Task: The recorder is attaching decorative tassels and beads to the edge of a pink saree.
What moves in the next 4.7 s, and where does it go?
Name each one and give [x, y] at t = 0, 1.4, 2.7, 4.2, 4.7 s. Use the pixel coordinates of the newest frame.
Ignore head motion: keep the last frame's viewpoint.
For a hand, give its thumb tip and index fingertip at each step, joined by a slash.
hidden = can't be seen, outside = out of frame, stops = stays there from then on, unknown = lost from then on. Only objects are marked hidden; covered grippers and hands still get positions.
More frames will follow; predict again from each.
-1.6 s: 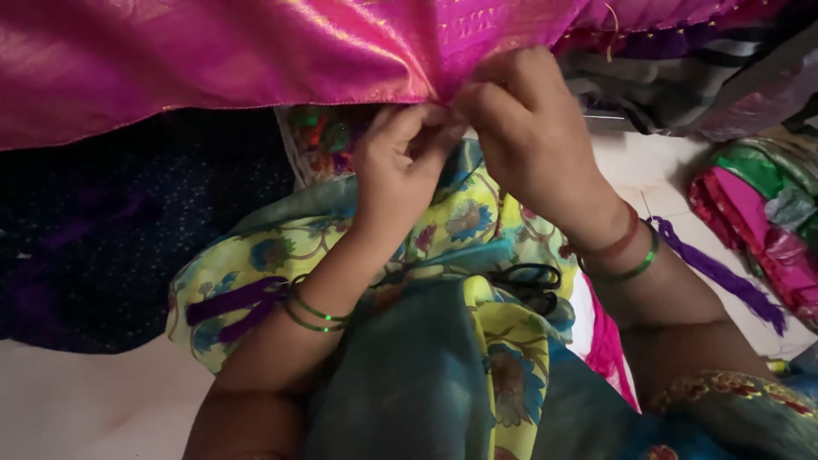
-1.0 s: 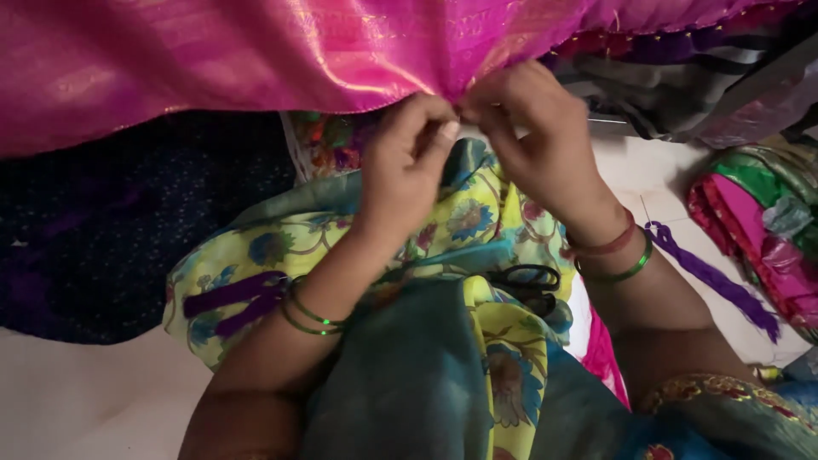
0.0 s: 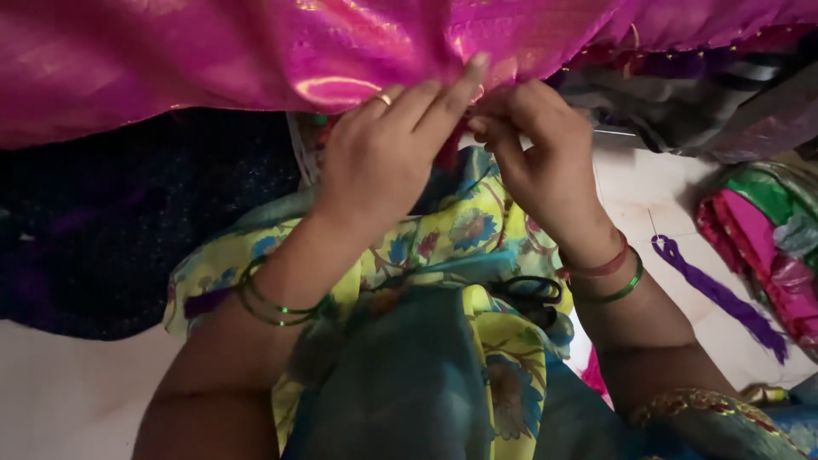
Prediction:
pink silk saree: [358, 49] [356, 34] [342, 31] [352, 36] [348, 32]
pink thread bundle with needle: [449, 149] [438, 153] [434, 157] [441, 174] [438, 176]
left hand: [434, 117]/[467, 70] [434, 105]/[429, 107] [439, 121]/[429, 119] [456, 145]/[446, 138] [461, 141]/[454, 130]
right hand: [479, 120]/[483, 112] [497, 136]/[483, 123] [475, 114]/[476, 102] [472, 143]/[467, 131] [469, 153]/[475, 126]

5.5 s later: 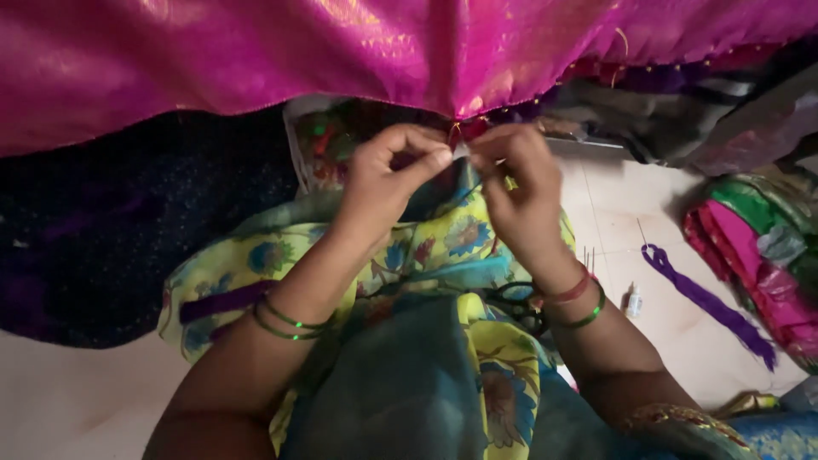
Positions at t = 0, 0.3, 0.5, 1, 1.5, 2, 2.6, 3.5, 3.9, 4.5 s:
black-handled scissors: [511, 302] [511, 302] [523, 308] [537, 316] [548, 235] [553, 211] [583, 148] [555, 152] [511, 301] [450, 307]
pink thread bundle with needle: [441, 162] [440, 156] [433, 165] [440, 151] [436, 170] [428, 136] [435, 135] [426, 160] [412, 168] [415, 157]
left hand: [443, 153]/[438, 149] [440, 145]/[435, 142] [431, 121]/[425, 121] [442, 120]/[437, 119] [429, 119]/[421, 123] [406, 86]/[408, 78] [438, 103]/[452, 107] [428, 123]/[438, 128] [405, 152]/[418, 156] [379, 125]/[389, 113]
right hand: [478, 155]/[479, 150] [468, 225]/[464, 216] [516, 297]/[507, 280] [573, 346]/[565, 324] [578, 299]/[577, 290] [581, 251]/[575, 245] [620, 205]/[631, 170] [591, 208]/[607, 178] [539, 322]/[535, 307] [472, 187]/[470, 177]

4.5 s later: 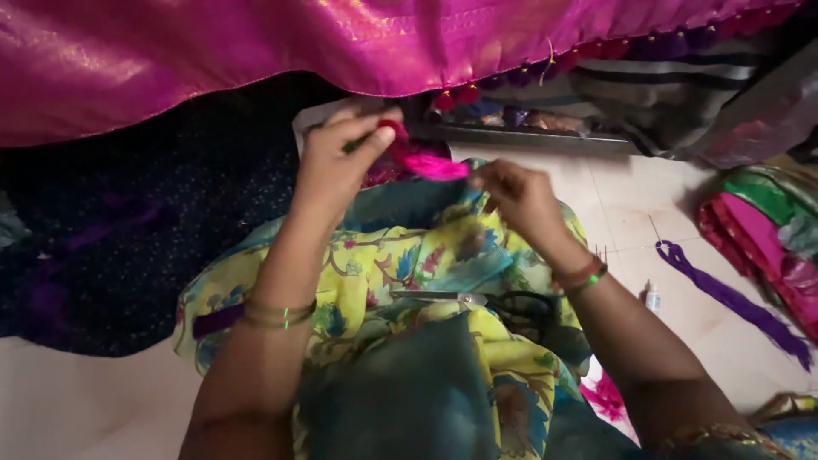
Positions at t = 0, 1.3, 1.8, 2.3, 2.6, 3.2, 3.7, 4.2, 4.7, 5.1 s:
pink silk saree: [358, 43] [351, 49] [348, 57] [341, 54] [341, 52] [349, 62] [341, 66] [344, 61] [353, 58] [354, 57]
pink thread bundle with needle: [422, 158] [451, 174] [439, 168] [433, 161] [428, 175] [438, 185] [418, 172] [429, 161] stops
left hand: [387, 128]/[397, 116] [425, 121]/[431, 112] [426, 129]/[431, 117] [426, 129]/[424, 118] [424, 117]/[442, 133] [436, 122]/[449, 139] [421, 122]/[435, 121] [422, 116]/[449, 118] [427, 116]/[449, 127] [422, 109]/[446, 104]
right hand: [478, 186]/[476, 177] [457, 139]/[443, 129] [460, 137]/[448, 138] [461, 133]/[454, 128] [438, 136]/[437, 135] [440, 152]/[456, 134] [440, 118]/[447, 117] [484, 77]/[497, 78] [470, 97]/[480, 96] [492, 61]/[494, 67]

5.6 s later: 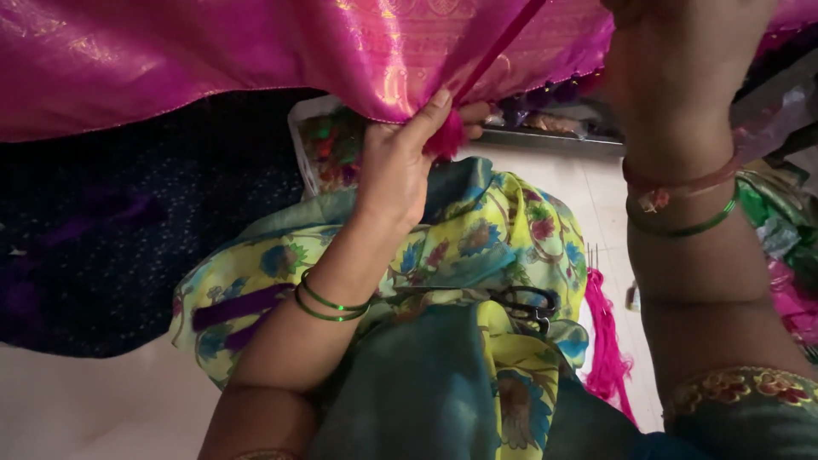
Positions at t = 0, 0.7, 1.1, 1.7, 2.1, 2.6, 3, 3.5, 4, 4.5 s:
pink silk saree: [358, 49] [353, 53] [358, 47] [357, 67] [356, 64] [349, 58] [348, 54] [346, 56] [350, 57] [364, 59]
pink thread bundle with needle: [470, 87] [490, 68] [504, 55] [462, 191] [441, 147] [443, 163] [425, 154] [424, 151] [429, 151] [425, 174]
left hand: [441, 95]/[458, 80] [443, 181]/[423, 129] [446, 92]/[456, 80] [431, 142]/[437, 130] [435, 141]/[451, 143] [438, 107]/[437, 116] [443, 103]/[437, 93] [441, 102]/[434, 110] [443, 101]/[439, 110] [432, 131]/[435, 122]

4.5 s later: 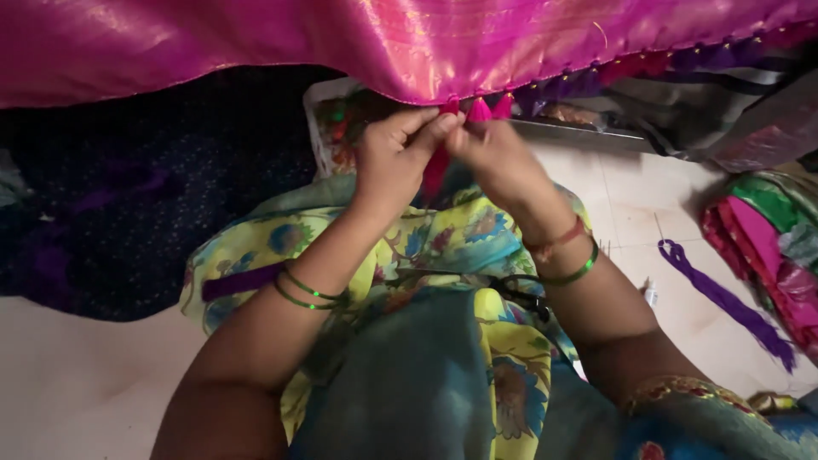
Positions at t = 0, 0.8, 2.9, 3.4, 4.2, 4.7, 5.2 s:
pink silk saree: [377, 41] [405, 30] hidden hidden hidden [445, 2] [445, 2]
teal comb: [470, 254] [470, 254] [799, 206] [648, 184] [634, 177] [561, 206] [544, 211]
pink thread bundle with needle: [436, 164] [419, 171] hidden [588, 194] [571, 195] [525, 181] [554, 144]
left hand: [444, 119]/[449, 110] [380, 82]/[375, 93] unknown
right hand: [455, 137]/[439, 120] [479, 226]/[465, 224] outside [634, 197]/[648, 198] [620, 203]/[627, 199] [588, 216]/[591, 188] [632, 105]/[622, 108]

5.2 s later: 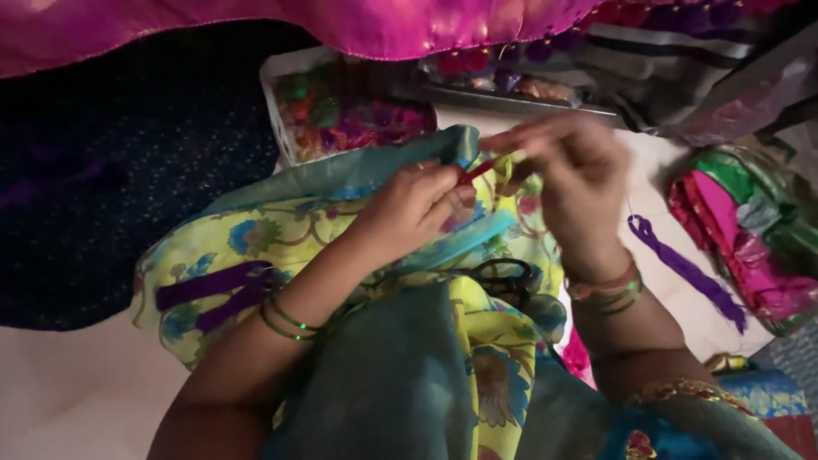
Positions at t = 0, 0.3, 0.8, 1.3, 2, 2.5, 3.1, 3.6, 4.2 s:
pink silk saree: [351, 23] [351, 23] [329, 33] [324, 48] [340, 40] [340, 39] [340, 40] [326, 36] [324, 42]
pink thread bundle with needle: [470, 176] [552, 193] [437, 180] [414, 176] [422, 174] [420, 169] [423, 146] [451, 72] [516, 52]
left hand: [468, 196]/[463, 196] [427, 158]/[420, 143] [419, 96]/[429, 100] [412, 136]/[420, 134] [424, 125]/[424, 149] [415, 110]/[435, 119] [416, 105]/[437, 102] [417, 84]/[436, 84] [411, 104]/[417, 134]
right hand: [533, 145]/[526, 146] [665, 117]/[660, 110] [456, 172]/[457, 165] [443, 149]/[432, 140] [473, 158]/[483, 149] [433, 119]/[439, 112] [495, 53]/[504, 51] outside [632, 61]/[616, 68]

